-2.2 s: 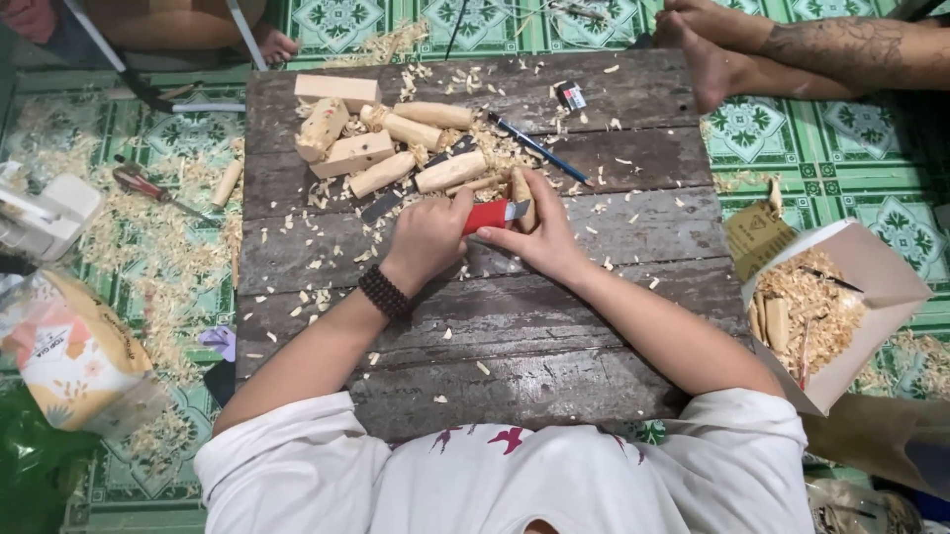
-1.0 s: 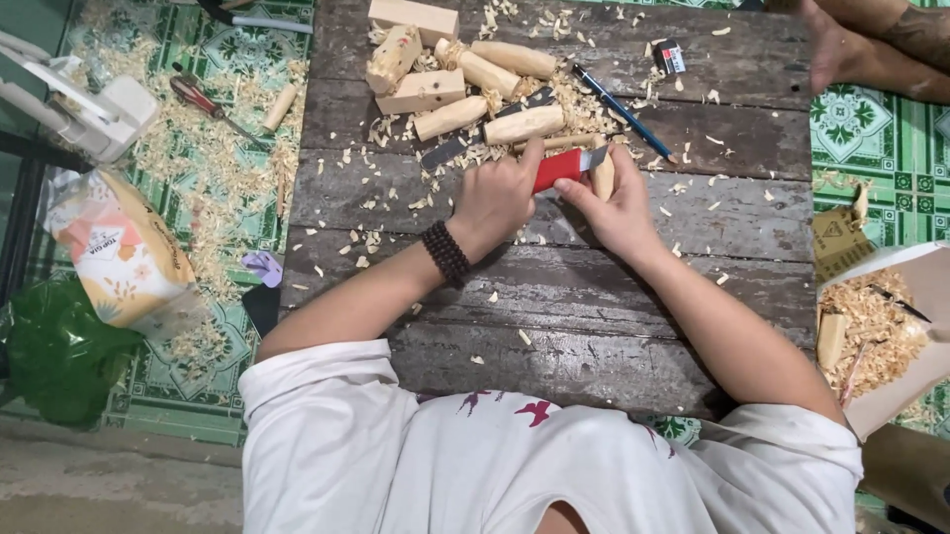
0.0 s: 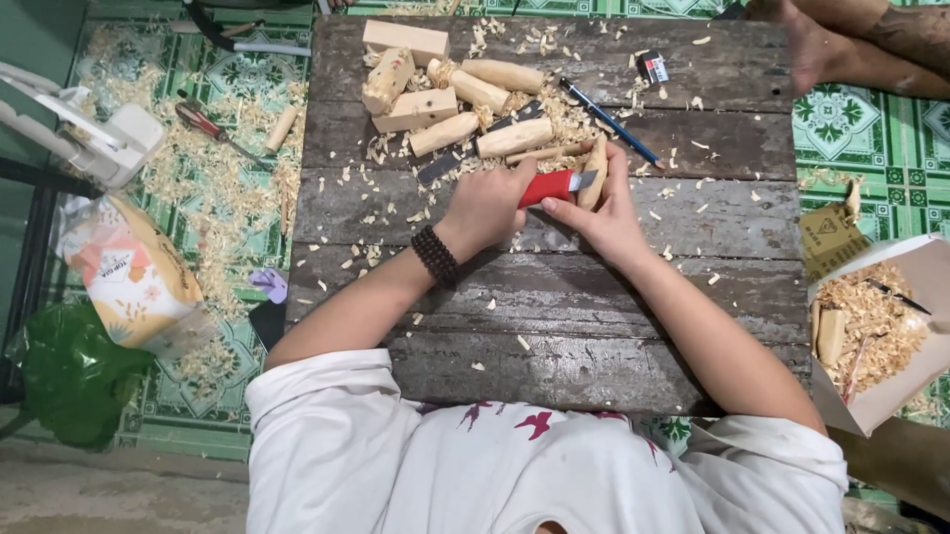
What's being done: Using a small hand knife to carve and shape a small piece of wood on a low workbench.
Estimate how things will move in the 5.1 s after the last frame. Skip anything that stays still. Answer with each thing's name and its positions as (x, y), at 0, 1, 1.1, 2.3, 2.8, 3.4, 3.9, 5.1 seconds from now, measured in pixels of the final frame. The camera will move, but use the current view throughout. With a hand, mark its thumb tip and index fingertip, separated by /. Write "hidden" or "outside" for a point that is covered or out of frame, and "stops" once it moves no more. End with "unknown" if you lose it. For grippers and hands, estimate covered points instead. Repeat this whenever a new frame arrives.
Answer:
red utility knife: (549, 187) (541, 195) (544, 189) (537, 164) (538, 184) (536, 186) (537, 179) (540, 174)
small tapered wood piece: (594, 174) (581, 180) (581, 172) (576, 168) (575, 165) (579, 170) (579, 169) (580, 179)
left hand: (513, 206)/(523, 174) (512, 206)/(519, 179) (517, 207)/(516, 182) (506, 190)/(508, 161) (502, 201)/(506, 176) (499, 197)/(506, 175) (507, 199)/(514, 170) (502, 193)/(509, 164)
right hand: (543, 201)/(588, 139) (537, 211)/(570, 157) (535, 199)/(568, 150) (538, 173)/(559, 151) (533, 194)/(565, 142) (535, 201)/(567, 150) (538, 197)/(559, 154) (535, 188)/(559, 166)

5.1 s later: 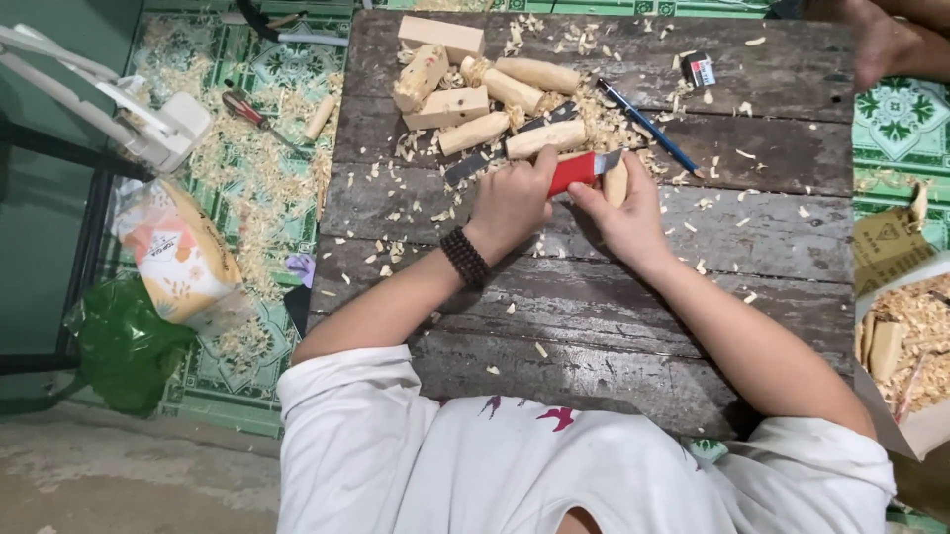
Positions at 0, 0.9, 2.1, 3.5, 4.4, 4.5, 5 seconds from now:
red utility knife: (573, 172) (557, 169) (538, 163) (549, 173) (466, 154) (469, 153) (376, 95)
small tapered wood piece: (615, 179) (627, 176) (624, 174) (866, 75) (701, 141) (691, 147) (873, 109)
left hand: (534, 191)/(542, 161) (567, 182)/(578, 167) (564, 172)/(573, 174) (559, 196)/(572, 196) (516, 167)/(519, 164) (519, 170)/(522, 165) (441, 112)/(443, 107)
right hand: (567, 187)/(593, 165) (586, 196)/(595, 171) (589, 181)/(589, 162) (830, 51)/(860, 35) (656, 140)/(670, 132) (645, 147)/(660, 137) (861, 74)/(855, 71)

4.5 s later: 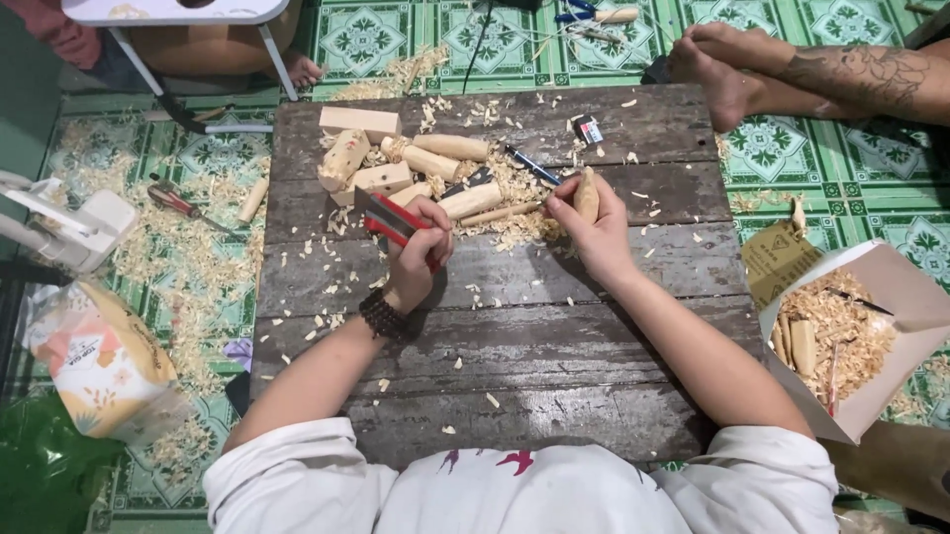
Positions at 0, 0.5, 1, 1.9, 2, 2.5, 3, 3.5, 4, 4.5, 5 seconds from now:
red utility knife: (396, 223) (300, 182) (427, 207) (480, 214) (489, 223) (490, 237) (503, 247) (509, 245) (504, 240) (510, 227) (506, 246)
small tapered wood piece: (586, 197) (709, 157) (570, 206) (533, 217) (533, 219) (539, 216) (540, 223) (541, 226) (537, 227) stops
left hand: (444, 233)/(446, 227) (362, 190)/(364, 186) (444, 215)/(456, 212) (502, 235)/(500, 244) (509, 246)/(505, 257) (486, 259)/(481, 261) (472, 262)/(466, 236) (469, 249)/(464, 240) (473, 258)/(466, 236) (480, 252)/(467, 233) (472, 261)/(464, 238)
right hand: (549, 201)/(560, 192) (693, 132)/(690, 130) (535, 217)/(544, 208) (539, 221)/(530, 197) (538, 218)/(529, 202) (534, 221)/(525, 196) (503, 266)/(525, 188) (493, 259)/(526, 219) (490, 257)/(521, 214) (502, 233)/(523, 225) (492, 267)/(521, 212)

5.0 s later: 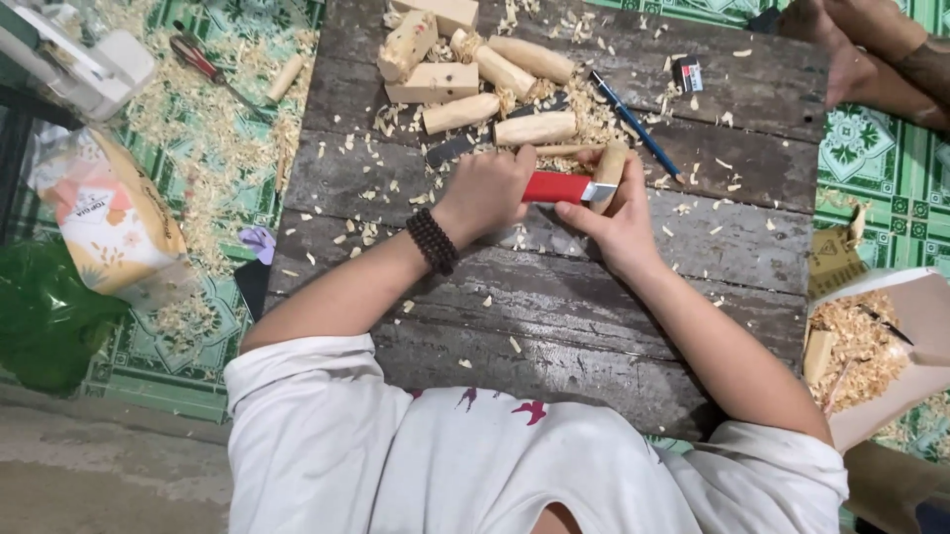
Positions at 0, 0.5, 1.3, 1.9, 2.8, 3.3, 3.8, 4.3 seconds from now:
red utility knife: (558, 188) (563, 183) (570, 180) (566, 175) (570, 182) (570, 175) (567, 168) (558, 183)
left hand: (518, 197)/(516, 170) (521, 186)/(519, 166) (531, 183)/(525, 163) (532, 193)/(525, 167) (537, 198)/(529, 176) (532, 186)/(526, 166) (532, 191)/(529, 161) (524, 201)/(523, 175)
right hand: (552, 209)/(599, 155) (551, 184)/(588, 160) (556, 188)/(596, 167) (564, 182)/(597, 160) (557, 190)/(596, 154) (557, 177)/(589, 170) (568, 183)/(593, 166) (568, 191)/(602, 144)

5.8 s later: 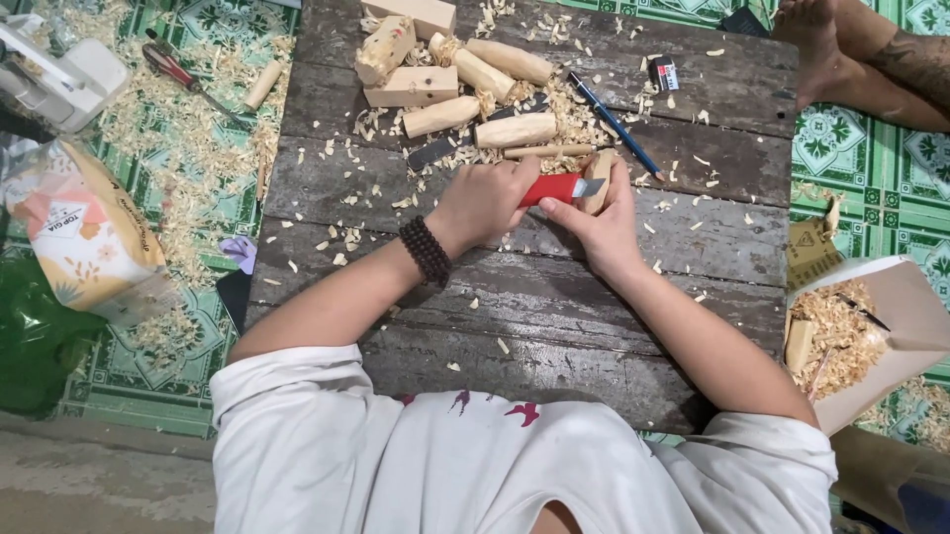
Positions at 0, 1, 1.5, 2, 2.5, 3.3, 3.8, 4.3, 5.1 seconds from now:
left hand: (523, 201)/(519, 179) (516, 201)/(516, 177) (525, 199)/(521, 184) (521, 193)/(520, 183) (518, 205)/(511, 181) (518, 192)/(513, 171) (525, 188)/(517, 167) (517, 199)/(513, 178) (506, 189)/(503, 169)
right hand: (540, 203)/(586, 164) (536, 202)/(574, 156) (537, 196)/(578, 161) (542, 184)/(583, 150) (533, 206)/(573, 151) (549, 176)/(578, 176) (551, 179)/(572, 174) (532, 199)/(572, 162) (536, 199)/(573, 166)

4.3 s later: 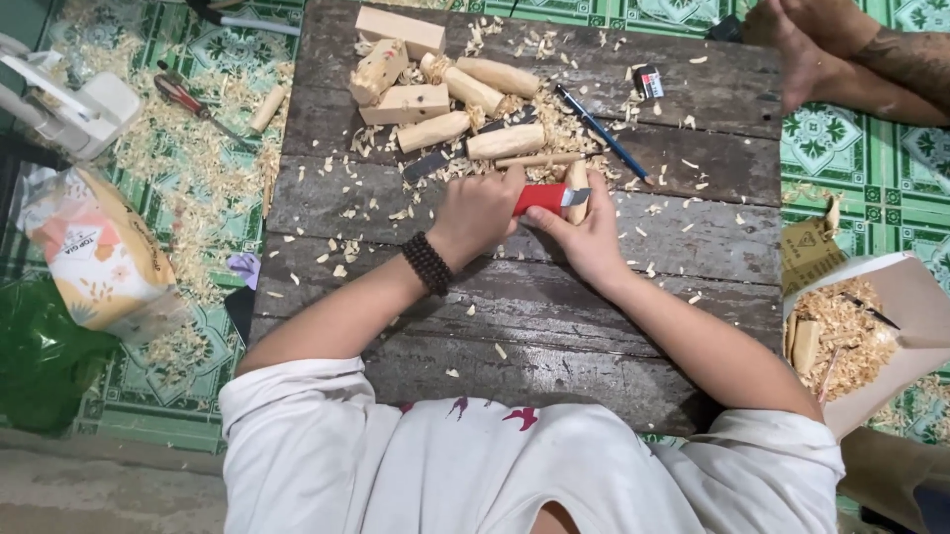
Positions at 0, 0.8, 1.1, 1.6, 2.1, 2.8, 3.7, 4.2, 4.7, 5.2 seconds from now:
red utility knife: (540, 199) (529, 190) (533, 203) (535, 204) (541, 195) (531, 200) (542, 173) (537, 197) (542, 194) (539, 188)
right hand: (522, 210)/(559, 173) (526, 211)/(560, 178) (517, 223)/(548, 167) (519, 223)/(552, 178) (525, 207)/(560, 173) (529, 220)/(564, 172) (545, 182)/(562, 177) (533, 218)/(565, 169) (531, 197)/(562, 162) (545, 192)/(566, 169)

